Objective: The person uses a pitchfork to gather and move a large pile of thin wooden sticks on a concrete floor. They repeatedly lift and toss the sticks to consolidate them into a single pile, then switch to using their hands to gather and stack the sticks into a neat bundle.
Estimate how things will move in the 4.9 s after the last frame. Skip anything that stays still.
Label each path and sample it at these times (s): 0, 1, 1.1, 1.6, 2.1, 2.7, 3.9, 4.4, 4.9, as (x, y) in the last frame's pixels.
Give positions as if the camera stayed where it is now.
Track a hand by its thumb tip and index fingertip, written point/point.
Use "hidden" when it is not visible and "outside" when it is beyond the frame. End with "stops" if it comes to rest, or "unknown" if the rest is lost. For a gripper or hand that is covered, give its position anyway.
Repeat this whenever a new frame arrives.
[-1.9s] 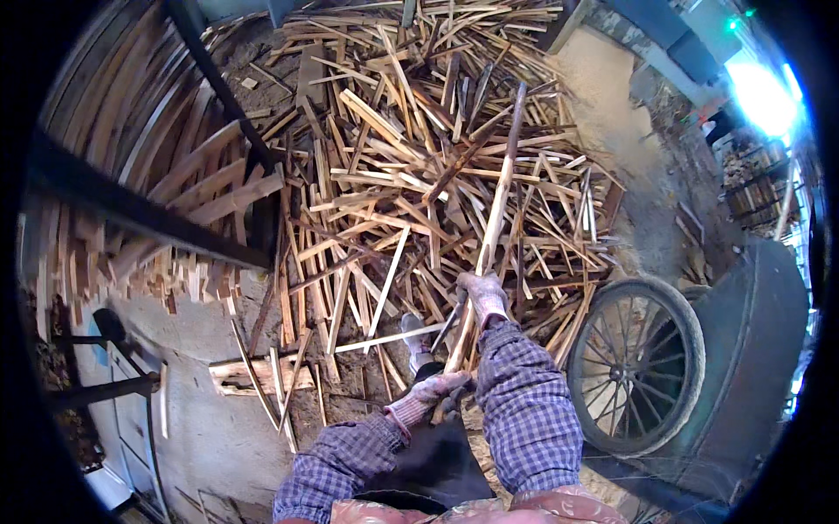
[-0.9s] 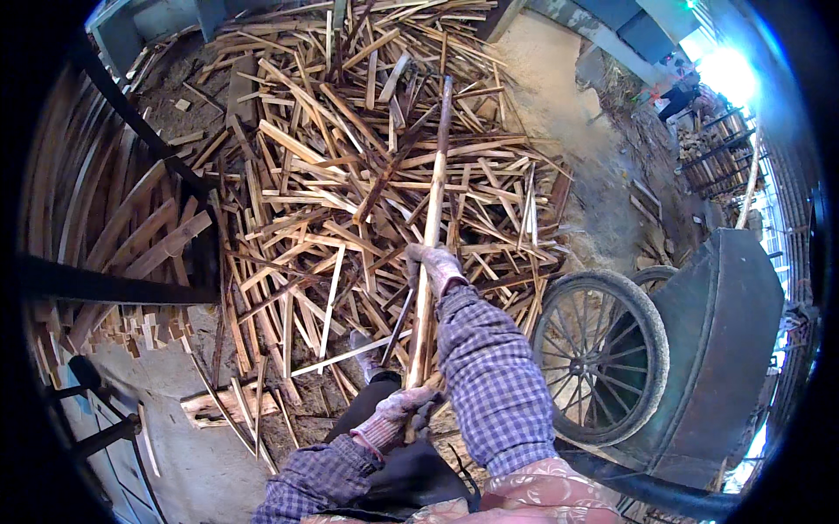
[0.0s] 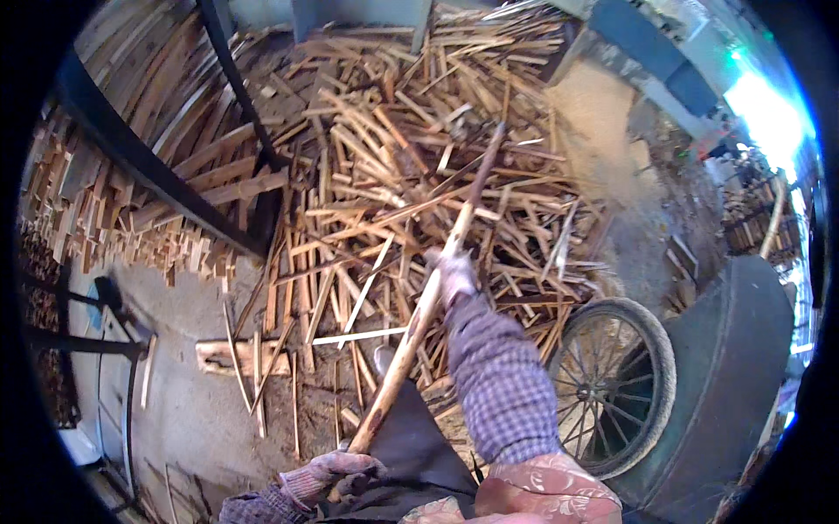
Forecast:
long wooden-handled pitchfork: (458, 236) (373, 445) (389, 435) (453, 326) (471, 171) (438, 253) (338, 383) (363, 311) (339, 441)
pile of thin wooden sticks: (426, 216) (360, 314) (360, 304) (397, 229) (397, 229) (403, 235) (380, 313) (370, 271) (351, 315)
left hand: (364, 464)/(378, 476) outside outside (319, 510)/(314, 505) (449, 266)/(460, 277) (421, 440)/(428, 446) outside (329, 515)/(313, 510) outside
right hand: (429, 251)/(435, 257) (338, 464)/(343, 466) (332, 481)/(337, 482) (374, 383)/(387, 365) (449, 202)/(454, 208) (402, 348)/(403, 352) (330, 403)/(334, 411) (373, 299)/(378, 308) (367, 388)/(370, 390)

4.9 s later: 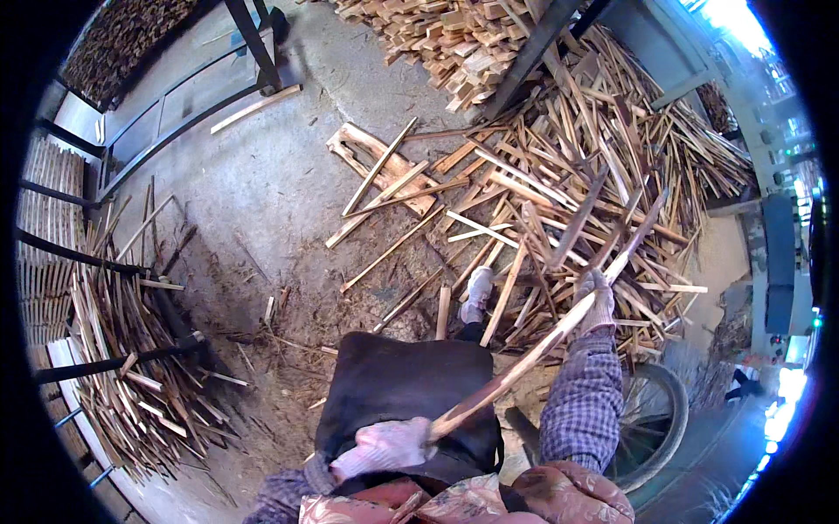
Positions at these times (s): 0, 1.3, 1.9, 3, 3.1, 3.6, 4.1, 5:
long wooden-handled pitchfork: (603, 280) (489, 375) (560, 351) (601, 372) (580, 397) (459, 463) (563, 336) (390, 443)
pile of thin wooden sticks: (570, 223) (549, 257) (566, 259) (566, 259) (566, 259) (537, 297) (534, 264) (412, 332)
left hand: (443, 452)/(421, 435) (258, 456)/(255, 444) (313, 436)/(311, 426) (510, 451)/(510, 460) (475, 473)/(476, 481) (256, 505)/(266, 510) (332, 487)/(319, 474) (203, 479)/(199, 471)
right hand: (598, 269)/(596, 274) (456, 365)/(460, 366) (490, 381)/(502, 372) (556, 378)/(551, 383) (532, 394)/(527, 398) (366, 450)/(380, 445) (569, 306)/(566, 312) (355, 436)/(360, 441)

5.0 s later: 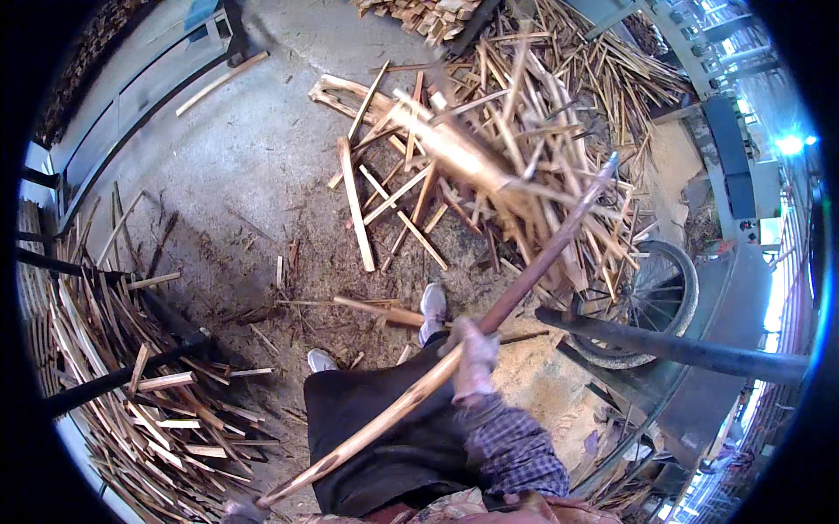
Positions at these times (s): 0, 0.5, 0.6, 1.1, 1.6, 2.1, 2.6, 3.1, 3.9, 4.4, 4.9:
long wooden-handled pitchfork: (485, 327) (571, 235) (595, 196) (603, 207) (586, 274) (540, 288) (563, 240) (543, 289) (561, 250) (573, 201) (563, 233)
pile of thin wooden sticks: (498, 170) (559, 150) (559, 150) (585, 175) (551, 213) (543, 221) (526, 201) (487, 225) (473, 205) (473, 205) (476, 213)
left hand: (270, 500)/(259, 493) (337, 446)/(322, 443) (407, 397)/(391, 391) (562, 343)/(549, 351) (487, 439)/(468, 440) (358, 485)/(344, 476) (410, 440)/(386, 433) (351, 475)/(335, 465) (384, 430)/(370, 420) (558, 323)/(547, 333) (535, 390)/(525, 400)
right hand: (463, 318)/(467, 324) (572, 220)/(574, 219) (594, 187)/(596, 192) (571, 218)/(567, 225) (555, 271)/(550, 276) (497, 302)/(489, 310) (554, 231)/(549, 238) (537, 267)/(536, 274) (552, 241)/(553, 245) (553, 224)/(552, 230) (539, 243)/(536, 252)

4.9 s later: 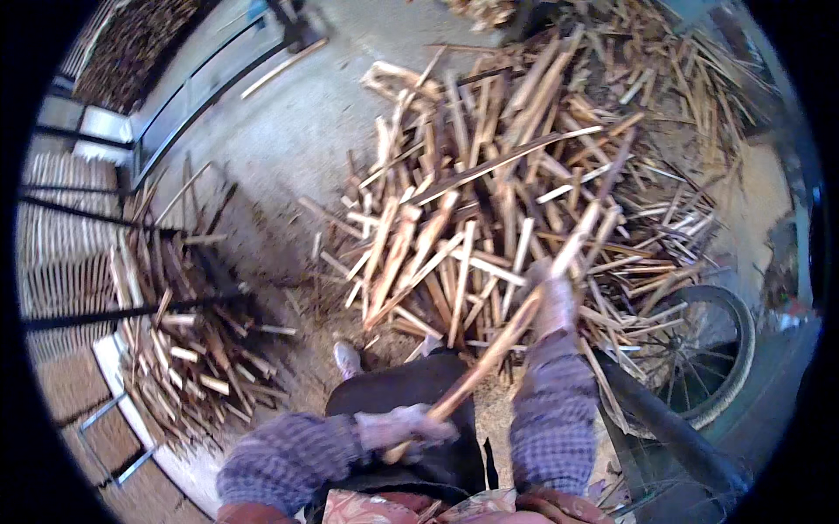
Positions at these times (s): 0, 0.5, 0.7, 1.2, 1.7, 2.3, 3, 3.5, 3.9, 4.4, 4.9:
long wooden-handled pitchfork: (564, 259) (417, 400) (349, 444) (474, 345) (433, 365) (378, 343) (433, 272) (356, 345) (426, 312) (572, 287) (480, 378)
pile of thin wooden sticks: (485, 216) (419, 261) (378, 278) (443, 240) (417, 248) (425, 239) (438, 230) (412, 248) (453, 241) (453, 241) (441, 286)
left hand: (451, 437)/(444, 440) (333, 505)/(345, 504) (289, 513)/(296, 515) (345, 486)/(340, 479) (331, 483)/(327, 477) (254, 449)/(251, 436) (280, 413)/(269, 404) (224, 449)/(226, 434) (265, 428)/(255, 415) (470, 387)/(462, 369) (357, 464)/(354, 453)
right hand: (540, 265)/(537, 275) (462, 356)/(466, 353) (403, 397)/(407, 401) (483, 307)/(484, 312) (473, 304)/(476, 306) (355, 341)/(364, 344) (407, 279)/(410, 284) (315, 350)/(320, 351) (380, 320)/(385, 321) (537, 290)/(534, 294) (408, 398)/(405, 401)

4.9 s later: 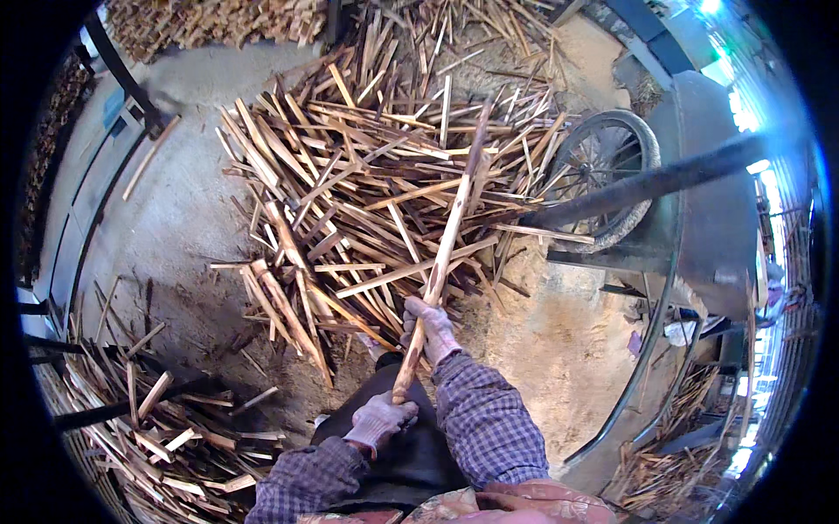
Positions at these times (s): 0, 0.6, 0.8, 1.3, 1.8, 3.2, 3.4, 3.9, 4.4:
long wooden-handled pitchfork: (452, 227) (412, 284) (419, 256) (408, 312) (372, 420) (396, 309) (394, 360) (387, 307) (440, 235)
pile of thin wooden sticks: (374, 210) (364, 213) (364, 214) (348, 232) (339, 256) (382, 246) (375, 251) (370, 234) (370, 234)
left hand: (420, 407)/(408, 407) (338, 519)/(324, 513) (347, 511)/(323, 503) (371, 522)/(356, 519) outside (331, 515)/(312, 516) unknown
right hand: (411, 301)/(412, 310) (339, 386)/(340, 389) (394, 283)/(395, 289) (413, 278)/(415, 284) (349, 424)/(353, 431) (365, 331)/(366, 334) (359, 392)/(360, 398) (361, 329)/(367, 327) (405, 326)/(412, 316)

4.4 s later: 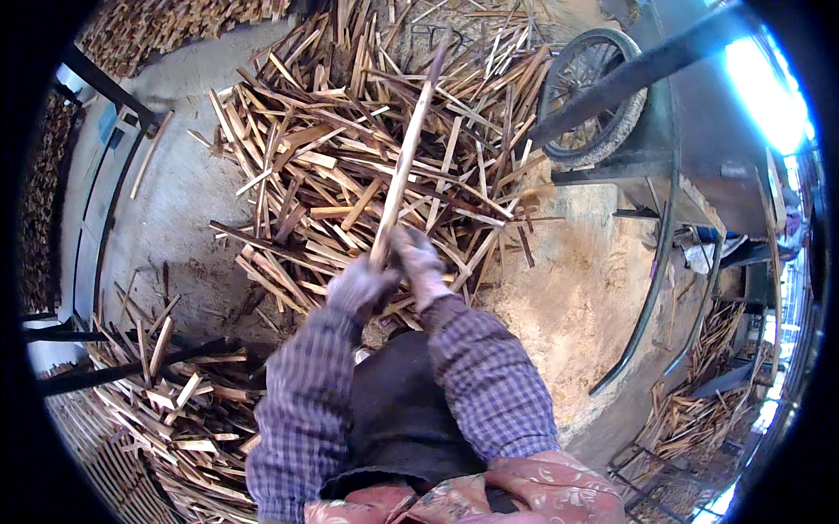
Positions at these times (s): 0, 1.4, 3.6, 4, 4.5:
long wooden-handled pitchfork: (410, 141) (699, 129) outside outside outside
left hand: (391, 297)/(382, 290) (694, 151)/(698, 136) unknown
right hand: (391, 238)/(401, 233) (632, 278)/(655, 274) (731, 191)/(747, 202) (699, 199)/(701, 210) (544, 28)/(550, 35)

